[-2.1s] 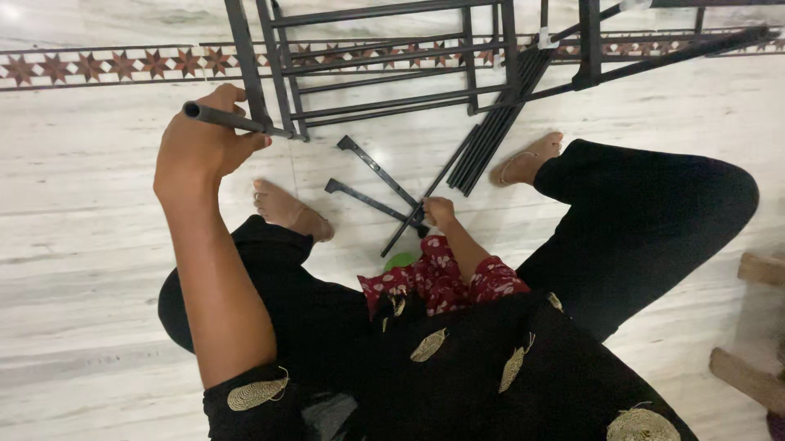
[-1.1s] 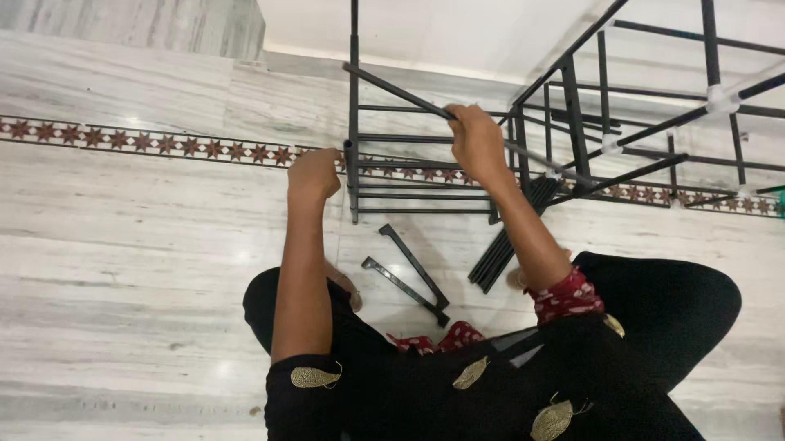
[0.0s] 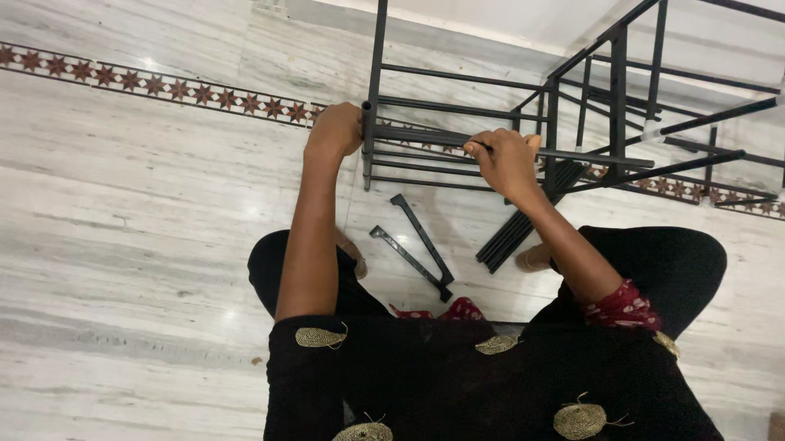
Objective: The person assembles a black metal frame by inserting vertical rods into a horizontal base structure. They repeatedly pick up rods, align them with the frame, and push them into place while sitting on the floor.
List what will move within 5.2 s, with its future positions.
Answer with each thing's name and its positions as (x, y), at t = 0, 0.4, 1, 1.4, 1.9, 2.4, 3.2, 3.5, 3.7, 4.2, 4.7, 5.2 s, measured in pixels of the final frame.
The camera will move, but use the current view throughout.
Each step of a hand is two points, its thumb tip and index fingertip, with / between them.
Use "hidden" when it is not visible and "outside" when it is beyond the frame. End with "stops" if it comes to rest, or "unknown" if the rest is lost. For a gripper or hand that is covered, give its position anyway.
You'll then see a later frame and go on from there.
black metal rack frame: (478, 123) (479, 121) (474, 123) (469, 115) (461, 123) (460, 122) (461, 123) (461, 122) (461, 123) (462, 120) (489, 115) (503, 116)
black metal rod: (513, 149) (497, 150) (476, 167) (473, 163) (465, 165) (460, 167) (465, 167) (466, 167) (466, 167) (467, 164) (491, 166) (510, 161)
left hand: (359, 128)/(358, 129) (361, 133)/(353, 132) (359, 136)/(343, 136) (408, 215)/(396, 215) (488, 185)/(494, 159) (487, 175)/(487, 165) (489, 174)/(493, 162) (491, 176)/(494, 164) (489, 175)/(493, 164) (491, 174)/(496, 163) (494, 172)/(501, 157) (491, 166)/(498, 154)
right hand: (466, 146)/(470, 147) (460, 148)/(464, 152) (482, 161)/(482, 144) (588, 225)/(594, 219) (588, 202)/(586, 203) (588, 204)/(586, 204) (586, 203)/(584, 204) (585, 201)/(584, 204) (583, 201)/(584, 204) (582, 216)/(574, 200) (493, 255)/(502, 259) (501, 257)/(497, 263)

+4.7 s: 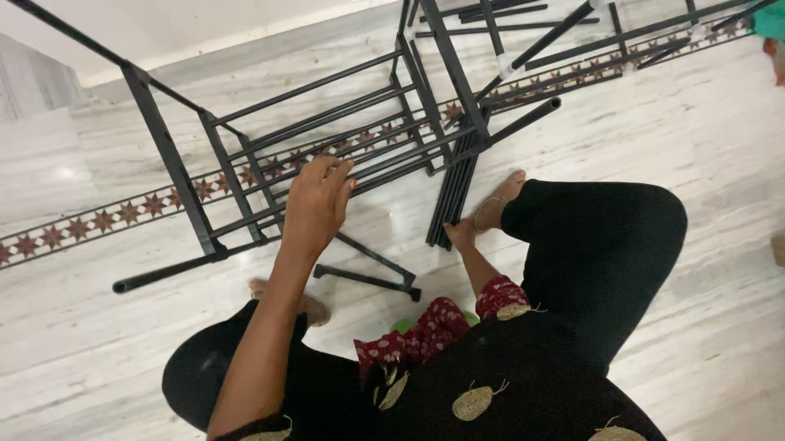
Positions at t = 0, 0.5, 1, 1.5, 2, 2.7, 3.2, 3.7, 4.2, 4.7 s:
black metal rack frame: (321, 123) (341, 112) (323, 130) (322, 146) (322, 146) (322, 146) (322, 146) (322, 146) (322, 146) (333, 132)
black metal rod: (343, 181) (364, 163) (351, 181) (346, 203) stops
black metal rod: hidden (472, 175) (586, 125) (336, 45) (208, 165) (280, 128) (272, 108) (298, 142) (352, 123) (355, 137)
black metal rod: hidden (475, 176) (587, 138) (362, 23) (224, 163) (250, 163) (84, 237) outside (147, 240) (169, 201)
left hand: (352, 184)/(351, 165) (350, 177)/(350, 160) (343, 178)/(343, 164) (293, 163)/(278, 123) (213, 134)/(243, 122) (267, 124)/(280, 137) outside/(43, 201) outside (109, 186)/(144, 187) (185, 172)/(192, 194)
right hand: (442, 222)/(454, 219) (452, 218)/(453, 225) (478, 180)/(481, 192) (425, 116)/(446, 125) (370, 137)/(371, 106) (377, 112)/(349, 95) (365, 107)/(359, 95) (338, 124)/(334, 108) (354, 121)/(350, 115) (350, 141)/(358, 134)

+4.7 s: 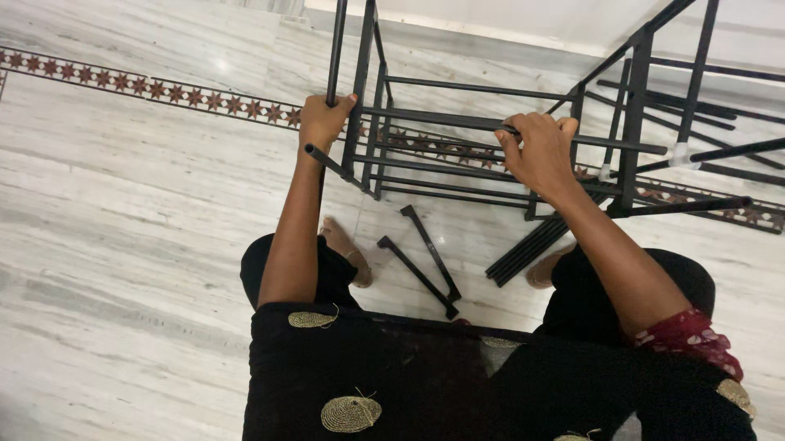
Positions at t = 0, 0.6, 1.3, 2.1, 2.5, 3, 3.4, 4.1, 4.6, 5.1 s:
black metal rack frame: (485, 123) (485, 127) (479, 129) (469, 129) (466, 129) (467, 127) (470, 129) (469, 130) (474, 128) (475, 128)
black metal rod: (513, 127) (500, 132) (492, 131) (479, 134) (479, 134) (479, 134) (479, 134) (479, 134) (479, 134) (487, 138)
black metal rod: (330, 110) (334, 119) (333, 123) (332, 122) (331, 124) (330, 120) (335, 111) (329, 136) stops
left hand: (355, 96)/(347, 115) (359, 103)/(356, 117) (361, 110)/(354, 120) (360, 107)/(358, 115) (357, 106)/(357, 116) (357, 104)/(355, 113) (361, 124)/(360, 91) (375, 128)/(371, 124) stops
right hand: (498, 134)/(506, 133) (493, 136)/(499, 133) (486, 130)/(489, 131) (620, 112)/(625, 101) (628, 138)/(617, 135) (619, 151)/(627, 133) (531, 248)/(513, 242) (631, 169)/(621, 163) (615, 167)/(613, 167) (601, 173)/(625, 150)

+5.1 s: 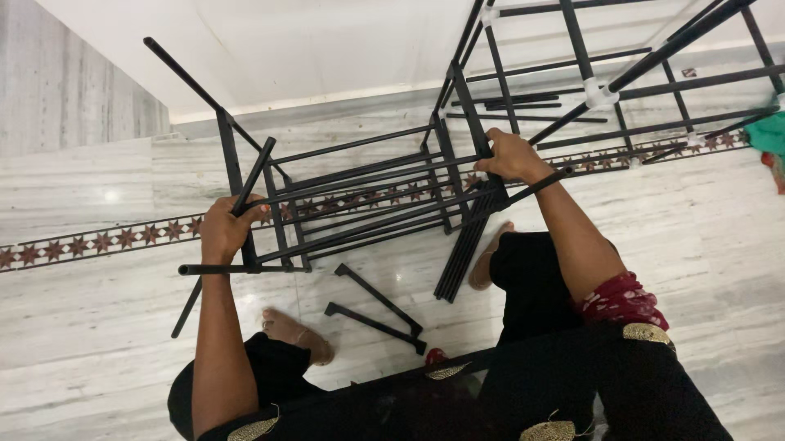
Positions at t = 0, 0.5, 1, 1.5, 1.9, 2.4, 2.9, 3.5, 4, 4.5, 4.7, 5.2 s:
left hand: (266, 206)/(264, 205) (268, 208)/(265, 206) (269, 207)/(265, 206) (269, 208)/(265, 206) (270, 208)/(266, 206) (266, 204)/(266, 207) (255, 199)/(244, 203) (256, 197)/(254, 202) (252, 193)/(253, 205) (253, 193)/(253, 207) (253, 192)/(253, 207) (248, 192)/(254, 199)
right hand: (478, 169)/(489, 143) (475, 139)/(468, 149) (472, 149)/(470, 151) (472, 144)/(469, 152) (483, 136)/(470, 150) (482, 135)/(471, 150) (470, 145)/(473, 151) (474, 133)/(467, 146) (469, 144)/(468, 149) (465, 148)/(468, 151) (465, 143)/(470, 151) (474, 136)/(467, 147)

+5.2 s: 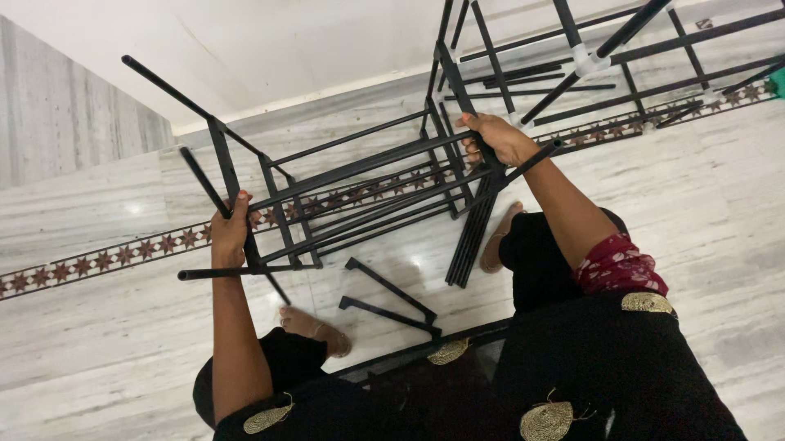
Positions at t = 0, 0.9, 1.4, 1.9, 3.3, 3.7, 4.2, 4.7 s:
black metal rod: (234, 224) (231, 220) (241, 220) (231, 214) (225, 218) (227, 217) (224, 220) (217, 218)
right hand: (463, 116)/(458, 129) (455, 125)/(456, 129) (450, 126)/(459, 129) (455, 111)/(458, 133) (451, 124)/(454, 125) (448, 118)/(456, 123) (465, 100)/(453, 125) (468, 105)/(457, 120)

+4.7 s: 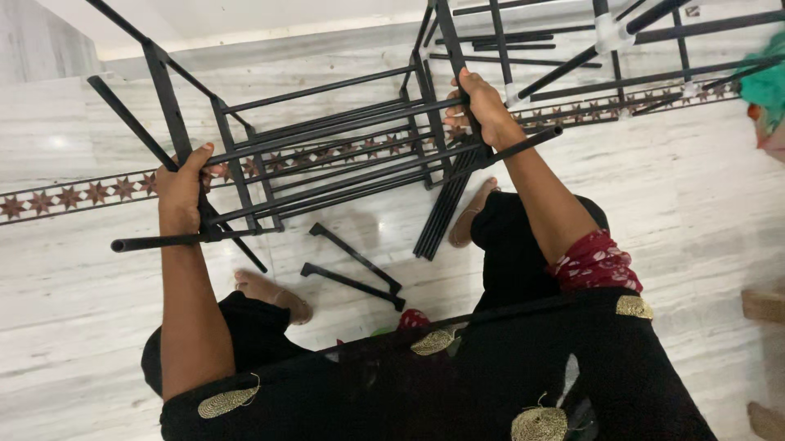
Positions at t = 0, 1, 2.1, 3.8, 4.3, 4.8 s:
black metal rack frame: (325, 123) (328, 125) (322, 137) (331, 116) (302, 133) (266, 150)
black metal rod: (343, 184) (343, 184) (348, 170) (354, 158) (337, 172) (302, 188)
black metal rod: (334, 130) (335, 130) (311, 124) stops
black metal rod: (180, 178) (184, 179) (207, 206) (206, 190) (184, 213) (129, 269)
left hand: (211, 145)/(215, 158) (198, 145)/(216, 164) (201, 175)/(223, 182) (206, 161)/(226, 170) unknown
right hand: (468, 68)/(453, 84) (488, 52)/(461, 64) (308, 193)/(292, 178) (319, 175)/(298, 165) (305, 190)/(294, 185) outside

